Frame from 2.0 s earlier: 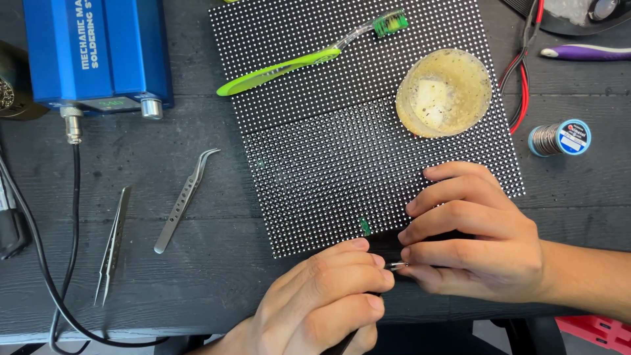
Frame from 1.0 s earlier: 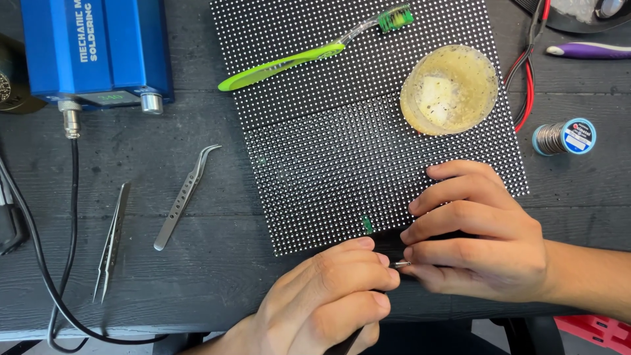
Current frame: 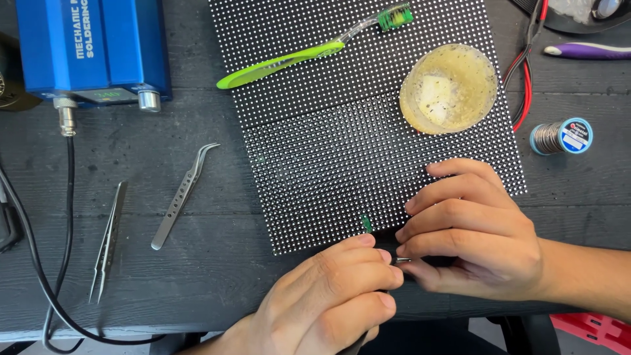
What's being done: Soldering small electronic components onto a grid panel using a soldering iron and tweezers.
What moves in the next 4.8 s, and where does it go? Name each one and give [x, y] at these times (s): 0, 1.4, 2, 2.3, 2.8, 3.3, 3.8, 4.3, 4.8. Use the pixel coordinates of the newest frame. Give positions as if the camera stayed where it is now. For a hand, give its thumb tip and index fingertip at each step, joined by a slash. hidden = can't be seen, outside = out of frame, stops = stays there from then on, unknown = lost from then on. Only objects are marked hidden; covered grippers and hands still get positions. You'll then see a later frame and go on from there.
black-handled tweezers: [381, 290] [375, 290] [357, 301] stops
left hand: [381, 318]/[388, 301] [374, 320]/[379, 300] [369, 305]/[370, 292] [371, 303]/[370, 290] [370, 309]/[369, 292] [371, 304]/[368, 293] stops
right hand: [400, 262]/[402, 251] [400, 250]/[403, 251] [397, 251]/[400, 252] [401, 250]/[400, 253] [400, 248]/[401, 252] [401, 249]/[403, 253] [401, 252]/[402, 252] stops

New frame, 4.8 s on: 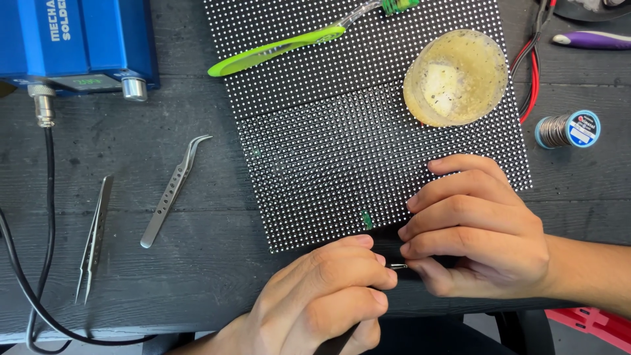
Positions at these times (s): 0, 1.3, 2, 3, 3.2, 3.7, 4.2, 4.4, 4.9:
black-handled tweezers: [363, 309] [365, 310] [380, 295] stops
left hand: [374, 307]/[377, 300] [376, 306]/[379, 302] [383, 321]/[386, 303] stops

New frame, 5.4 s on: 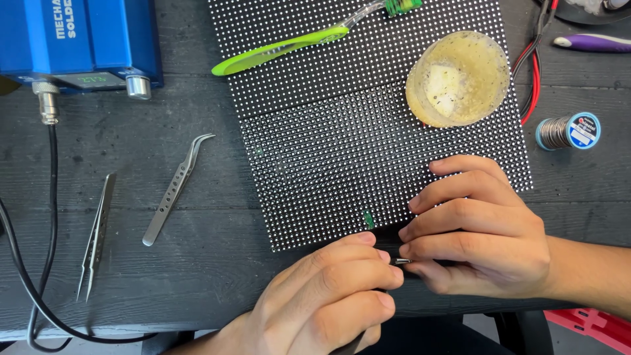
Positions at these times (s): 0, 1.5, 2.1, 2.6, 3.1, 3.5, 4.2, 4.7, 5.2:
black-handled tweezers: [379, 290] [341, 258] [354, 258] stops
left hand: [381, 316]/[383, 299] [361, 243]/[363, 222] [370, 244]/[372, 223] [367, 233]/[372, 218] [362, 224]/[371, 217] [364, 226]/[371, 217] [359, 228]/[369, 217] [362, 238]/[375, 235] [355, 242]/[371, 238]
right hand: [410, 262]/[405, 253] [415, 281]/[423, 250] [418, 268]/[424, 247] [415, 267]/[421, 246] [414, 266]/[419, 245] [412, 263]/[417, 246] [409, 259]/[417, 244] [404, 254]/[409, 234] [400, 250]/[399, 231]

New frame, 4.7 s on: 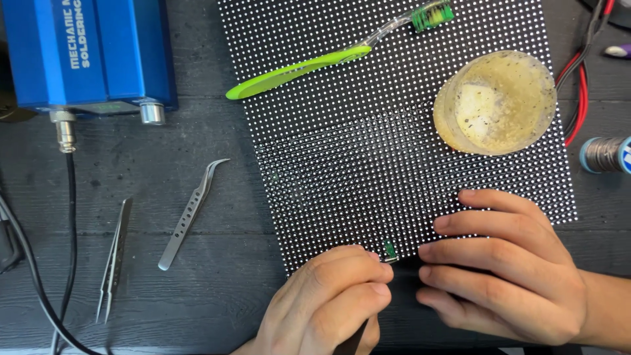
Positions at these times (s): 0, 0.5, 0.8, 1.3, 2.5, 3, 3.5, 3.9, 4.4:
black-handled tweezers: [365, 318] [364, 313] [376, 305] [382, 322] [380, 324] stops
left hand: [370, 289]/[384, 287] [362, 295]/[381, 289] [368, 304]/[390, 307] [372, 326]/[392, 329] [383, 335]/[391, 331] [385, 338]/[391, 331] [380, 333]/[386, 326] stops
right hand: [417, 295]/[424, 273] [413, 289]/[413, 268] [408, 290]/[409, 263] [417, 291]/[411, 274] stops

